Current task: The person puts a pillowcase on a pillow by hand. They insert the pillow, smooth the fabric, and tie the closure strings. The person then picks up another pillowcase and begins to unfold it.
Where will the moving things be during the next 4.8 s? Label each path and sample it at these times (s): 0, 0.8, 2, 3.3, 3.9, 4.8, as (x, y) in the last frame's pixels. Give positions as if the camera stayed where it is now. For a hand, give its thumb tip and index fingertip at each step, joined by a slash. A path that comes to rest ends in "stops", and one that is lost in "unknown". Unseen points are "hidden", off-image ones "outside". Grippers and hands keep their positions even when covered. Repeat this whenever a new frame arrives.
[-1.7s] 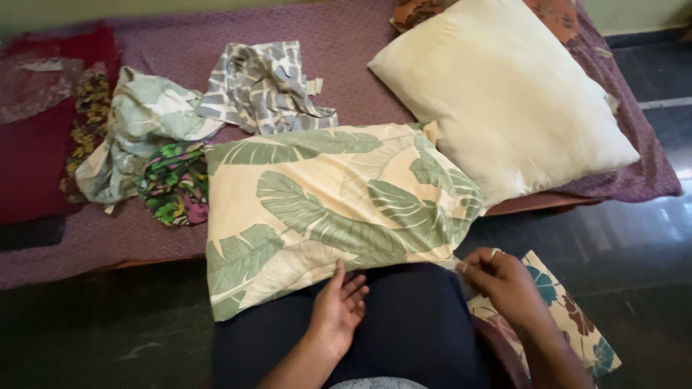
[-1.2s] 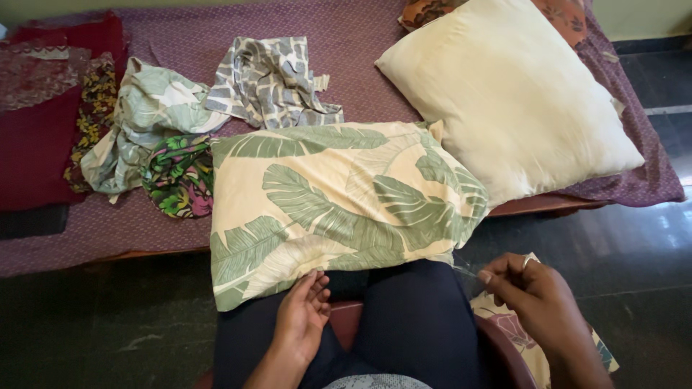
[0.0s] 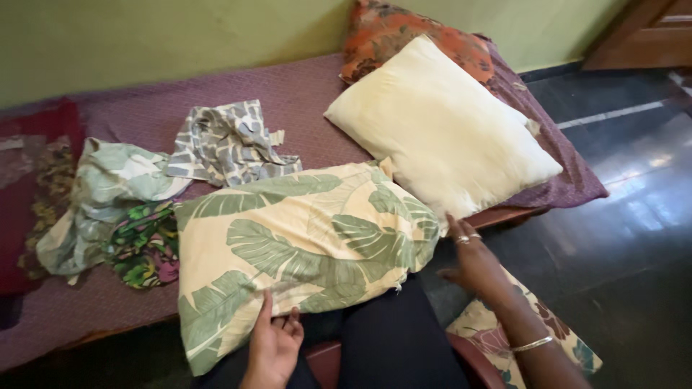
green leaf-print pillow: (303, 246) (268, 240) (529, 340) (517, 293) (506, 317) (473, 291)
left hand: (266, 299)/(276, 297) (327, 256)/(327, 240) (452, 293)/(455, 276) (405, 302)/(407, 287) (399, 299)/(399, 281) (317, 259)/(312, 255)
right hand: (439, 275)/(451, 213) (386, 258)/(403, 189) (551, 354)/(552, 352) (514, 330)/(526, 341) (506, 368)/(521, 375) (369, 247)/(369, 228)

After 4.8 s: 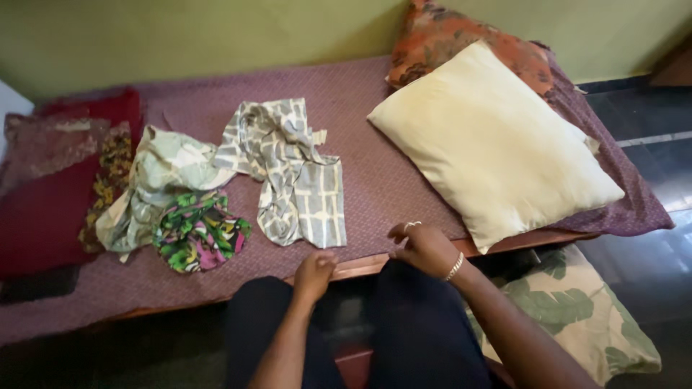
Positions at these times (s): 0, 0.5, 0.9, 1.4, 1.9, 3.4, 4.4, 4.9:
grey and white patterned pillowcase: (287, 168) (287, 168) (287, 168) (287, 168) (255, 172) (305, 163) (528, 157) (345, 232)
left hand: (334, 263)/(329, 258) (314, 249)/(313, 248) (292, 242)/(294, 243) (291, 243)/(289, 242) (299, 245)/(286, 246) (81, 172)/(13, 118) outside (289, 129)/(261, 78)
right hand: (393, 255)/(393, 236) (355, 292)/(359, 294) (335, 292)/(338, 289) (312, 237)/(332, 214) (309, 218)/(311, 223) (526, 131)/(529, 113) (662, 191)/(646, 150) (243, 348)/(238, 317)

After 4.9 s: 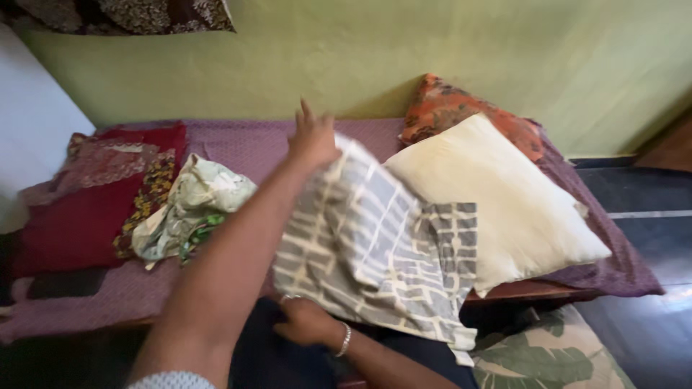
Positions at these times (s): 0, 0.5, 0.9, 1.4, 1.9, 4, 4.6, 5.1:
grey and white patterned pillowcase: (373, 249) (364, 255) (374, 255) (392, 237) (396, 232) (348, 116) (339, 207) (340, 207)
left hand: (341, 154)/(325, 114) (284, 272)/(266, 262) (282, 269)/(281, 265) (243, 196)/(229, 186) (468, 325)/(468, 316) (254, 174)/(263, 160) (290, 286)/(290, 284) (321, 317)/(310, 301)
right hand: (273, 331)/(273, 304) (419, 258)/(429, 246) (447, 223)/(458, 221) (491, 194)/(493, 196) (512, 203)/(513, 203) (510, 149)/(503, 144) (403, 260)/(407, 268) (467, 249)/(484, 253)

